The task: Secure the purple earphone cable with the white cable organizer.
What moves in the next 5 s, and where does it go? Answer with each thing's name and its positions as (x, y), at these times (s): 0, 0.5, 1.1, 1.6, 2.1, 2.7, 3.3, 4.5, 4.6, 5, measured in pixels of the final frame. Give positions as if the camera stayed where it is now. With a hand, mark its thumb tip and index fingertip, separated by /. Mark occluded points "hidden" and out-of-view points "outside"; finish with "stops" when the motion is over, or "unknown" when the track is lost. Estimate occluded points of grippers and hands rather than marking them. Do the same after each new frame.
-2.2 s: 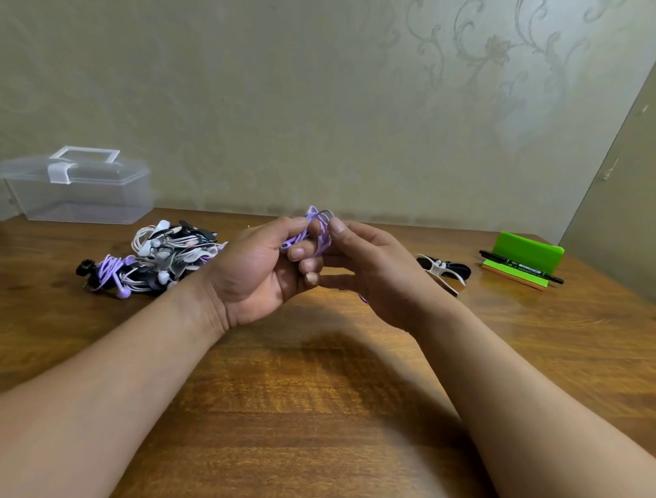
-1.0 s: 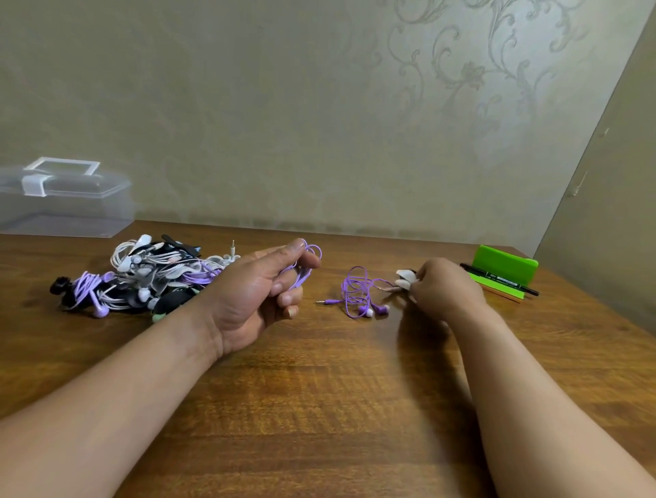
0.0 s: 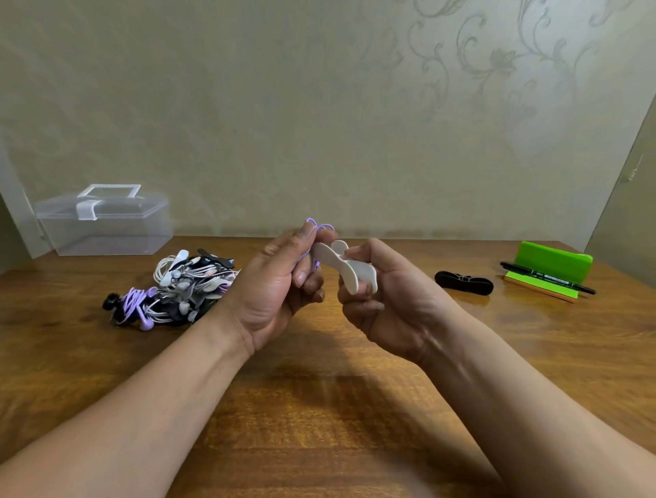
light purple earphones: (318, 234) (333, 249) (336, 252) (338, 258) (326, 245) (349, 252) (369, 255) (316, 276) stops
white cable organizer: (348, 268) (336, 295) (343, 294) (326, 311) (315, 282) (360, 289) (372, 284) (329, 264) stops
left hand: (311, 221)/(335, 235) (340, 246)/(348, 269) (337, 243)/(340, 274) (334, 233)/(335, 273) (317, 221)/(324, 243) (334, 238)/(341, 253) (361, 245)/(361, 258) (326, 242)/(355, 257) (327, 244)/(355, 260) (330, 247)/(338, 261)
right hand: (344, 258)/(338, 253) (331, 263)/(320, 275) (335, 267)/(322, 282) (331, 269)/(328, 279) (330, 247)/(313, 263) (369, 256)/(349, 254) (382, 253)/(371, 227) (336, 259)/(340, 258) (332, 262)/(332, 257) (327, 266)/(330, 262)

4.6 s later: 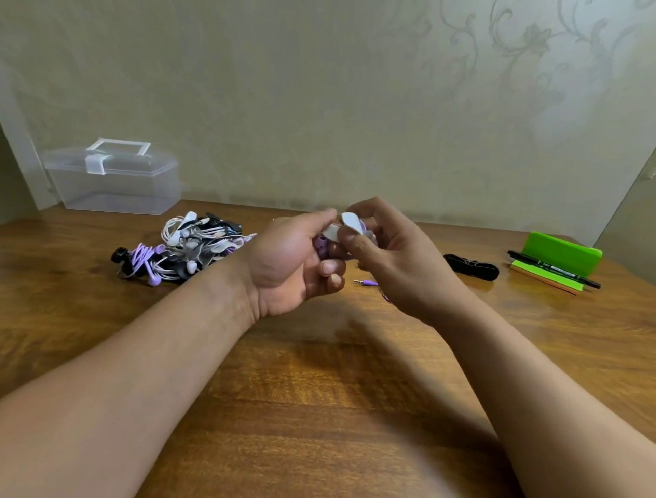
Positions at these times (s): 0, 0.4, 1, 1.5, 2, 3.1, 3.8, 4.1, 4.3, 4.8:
light purple earphones: (326, 244) (326, 241) (333, 243) (351, 240) (343, 228) (368, 228) (347, 242) (350, 245) (353, 246) (343, 241)
white cable organizer: (344, 226) (346, 226) (361, 222) (366, 234) (380, 233) (357, 237) (358, 234) (364, 236) (364, 236) (349, 232)
left hand: (340, 211)/(367, 230) (344, 215)/(351, 228) (349, 227)/(359, 226) (346, 221)/(343, 221) (344, 222)/(349, 217) (381, 239)/(366, 235) (337, 241)/(350, 248) (342, 243)/(355, 250) (344, 241)/(356, 250) (325, 235)/(331, 209)
right hand: (344, 230)/(345, 225) (339, 233)/(342, 229) (351, 222)/(363, 233) (360, 233)/(375, 235) (359, 225)/(369, 234) (350, 254)/(359, 241) (379, 241)/(362, 220) (379, 240)/(369, 218) (382, 241)/(373, 214) (371, 237)/(377, 236)

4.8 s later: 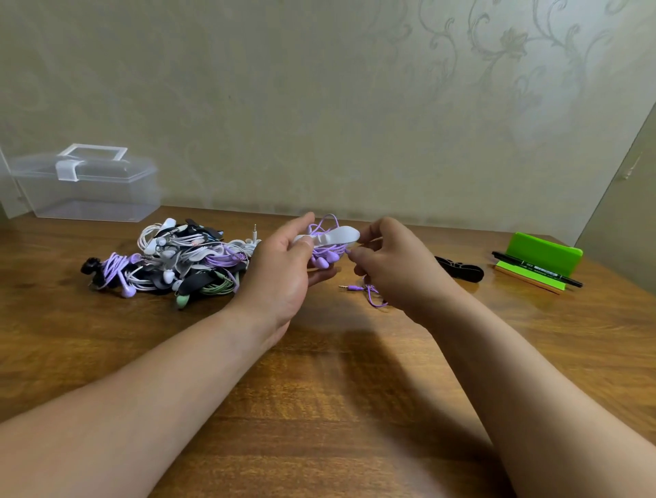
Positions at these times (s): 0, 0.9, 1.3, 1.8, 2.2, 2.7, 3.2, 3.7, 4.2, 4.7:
light purple earphones: (326, 246) (328, 258) (312, 246) (305, 246) (301, 239) (311, 263) (311, 273) (280, 247) (225, 231) (215, 239)
white cable organizer: (331, 237) (337, 231) (325, 227) (321, 235) (321, 228) (320, 266) (322, 277) (300, 235) (257, 234) (216, 234)
left hand: (306, 240)/(312, 214) (331, 237)/(337, 234) (315, 231)/(323, 231) (334, 239)/(337, 231) (339, 241)/(342, 225) (337, 274)/(346, 250) (346, 279)/(355, 232) (303, 226)/(300, 227) (251, 218)/(231, 204) (349, 285)/(354, 269)
right hand: (354, 242)/(360, 241) (363, 234)/(352, 249) (365, 232)/(357, 234) (342, 245)/(338, 241) (349, 242)/(344, 238) (343, 256)/(343, 253) (338, 268)/(346, 266) (354, 238)/(354, 242) (377, 226)/(372, 241) (363, 286)/(370, 273)

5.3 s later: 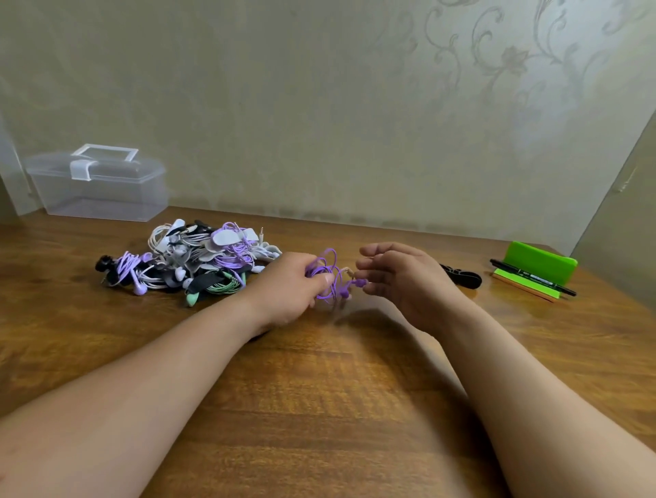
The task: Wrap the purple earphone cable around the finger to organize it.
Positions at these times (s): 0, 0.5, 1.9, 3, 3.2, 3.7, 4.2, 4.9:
darker purple earphones: (329, 277) (325, 281) (322, 291) (355, 320) (334, 342) (339, 339) (333, 330) (369, 310)
left hand: (329, 275)/(320, 289) (324, 268)/(339, 279) (322, 246)/(338, 220) (345, 264)/(354, 264) (327, 219)/(321, 246) (336, 230)/(323, 256) (342, 250)/(343, 272) (318, 237)/(334, 246)
right hand: (377, 264)/(362, 256) (353, 282)/(354, 282) (367, 256)/(360, 256) (404, 198)/(416, 222) (410, 241)/(421, 250) (383, 215)/(386, 249) (339, 232)/(331, 268) (403, 228)/(410, 232)

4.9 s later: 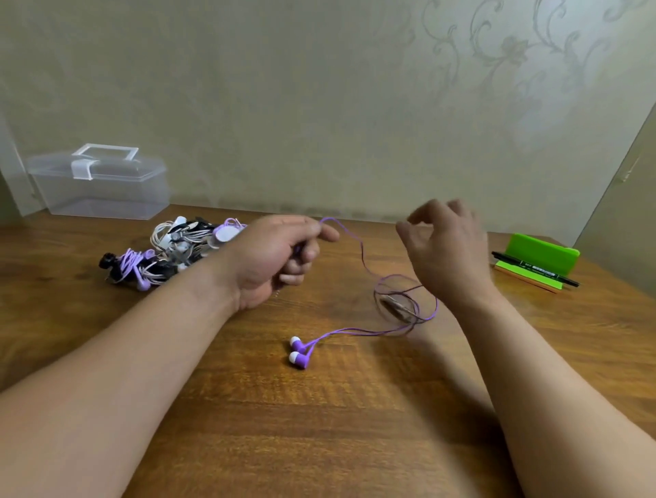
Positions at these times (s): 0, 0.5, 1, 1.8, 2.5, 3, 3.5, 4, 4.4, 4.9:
darker purple earphones: (369, 303) (341, 289) (347, 267) (330, 236) (346, 260) (329, 247) (346, 283) (348, 249) (316, 224) (333, 243)
left hand: (318, 231)/(334, 240) (342, 225)/(338, 220) (348, 248)/(364, 266) (332, 229)/(345, 203) (344, 261)/(376, 254) (327, 229)/(340, 200) (345, 265)/(354, 282) (346, 247)/(374, 235) (309, 217)/(321, 199) (334, 247)/(348, 251)
right hand: (403, 221)/(410, 226) (342, 288)/(350, 289) (363, 235)/(364, 250) (346, 238)/(343, 259) (368, 229)/(371, 240) (340, 254)/(325, 268) (353, 248)/(352, 249) (354, 236)/(347, 242) (336, 250)/(322, 255) (342, 249)/(345, 257)

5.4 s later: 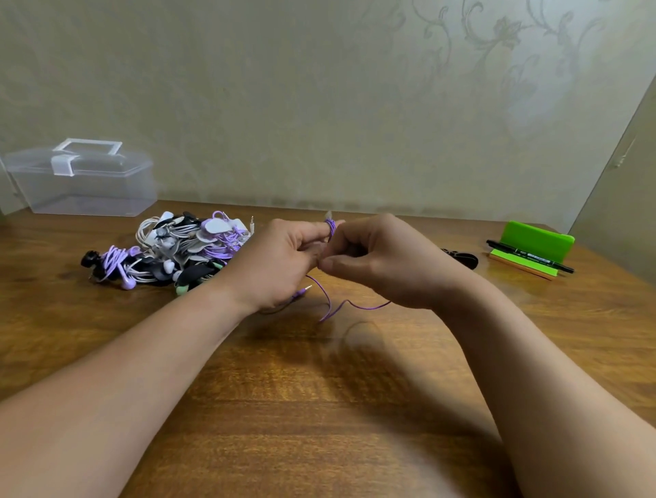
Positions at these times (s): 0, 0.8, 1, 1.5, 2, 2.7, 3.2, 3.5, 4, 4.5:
darker purple earphones: (329, 232) (332, 225) (324, 228) (320, 235) (345, 255) (335, 259) (333, 256) (327, 225) (322, 233) (331, 216)
left hand: (328, 246)/(348, 232) (330, 236)/(349, 212) (320, 235)/(338, 216) (317, 248)/(333, 230) (340, 263)/(359, 259) (329, 264)/(338, 279) (331, 266)/(355, 264) (332, 237)/(351, 227) (324, 249)/(341, 239) (333, 221)/(358, 215)
right hand: (327, 264)/(333, 271) (342, 228)/(343, 248) (336, 234)/(337, 259) (331, 258)/(333, 277) (364, 219)/(364, 236) (337, 247)/(348, 254) (348, 226)/(345, 236) (340, 234)/(335, 243) (334, 242)/(342, 254) (344, 223)/(335, 247)

